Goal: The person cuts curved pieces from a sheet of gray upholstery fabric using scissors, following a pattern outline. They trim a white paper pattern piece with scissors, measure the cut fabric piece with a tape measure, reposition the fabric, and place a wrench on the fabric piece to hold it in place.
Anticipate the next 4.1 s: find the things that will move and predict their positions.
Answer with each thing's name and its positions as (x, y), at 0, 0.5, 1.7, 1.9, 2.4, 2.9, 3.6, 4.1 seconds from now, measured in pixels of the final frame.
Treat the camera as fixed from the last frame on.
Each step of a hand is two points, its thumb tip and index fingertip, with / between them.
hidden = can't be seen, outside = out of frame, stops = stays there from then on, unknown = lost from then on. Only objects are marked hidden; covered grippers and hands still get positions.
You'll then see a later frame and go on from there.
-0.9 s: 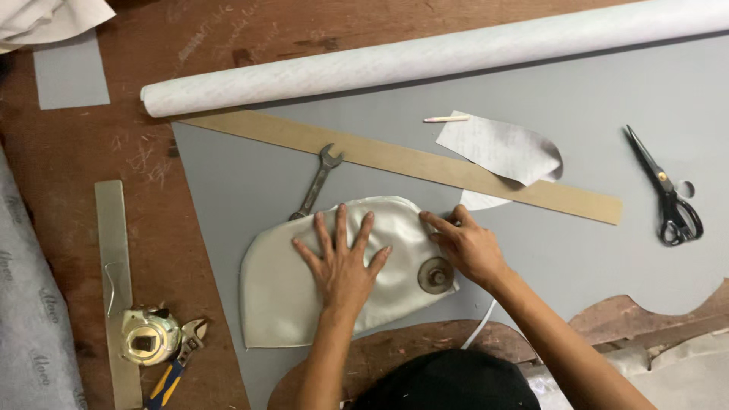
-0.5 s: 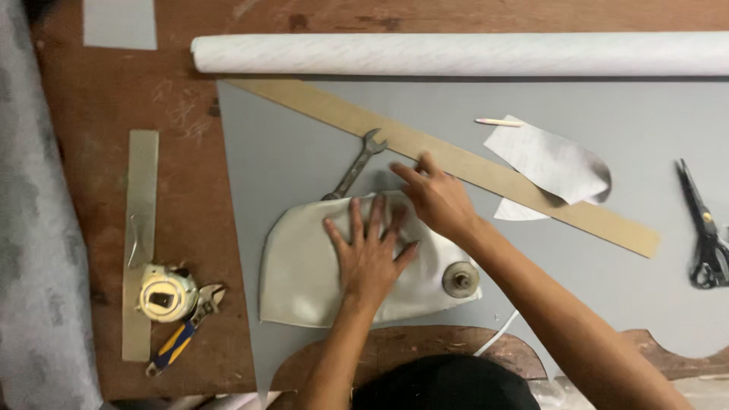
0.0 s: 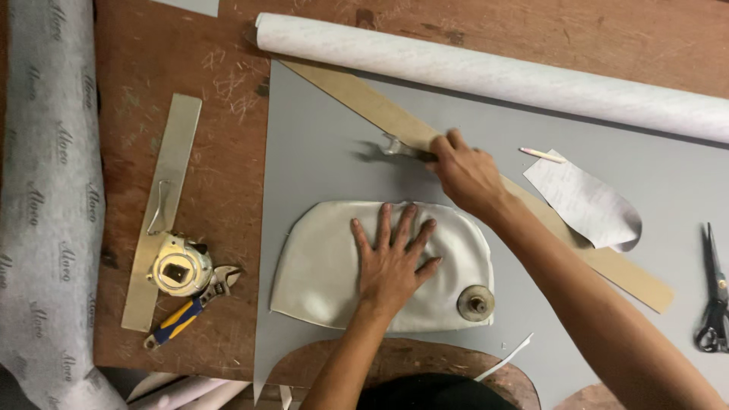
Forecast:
open-ended metal wrench: (431, 157) (417, 218) (409, 228) (409, 228) (409, 228) (417, 224) stops
left hand: (436, 260)/(427, 223) (385, 241)/(384, 231) (356, 205)/(360, 184) (356, 200)/(361, 185) (360, 233)/(378, 207) (358, 241)/(374, 204) (355, 242)/(348, 212) (333, 218)/(329, 209)
right hand: (429, 169)/(432, 156) (422, 231)/(423, 220) (398, 218)/(396, 208) (393, 214)/(397, 206) (398, 209)/(407, 201) (413, 232)/(413, 221) (394, 237)/(384, 215) (367, 255)/(358, 208)

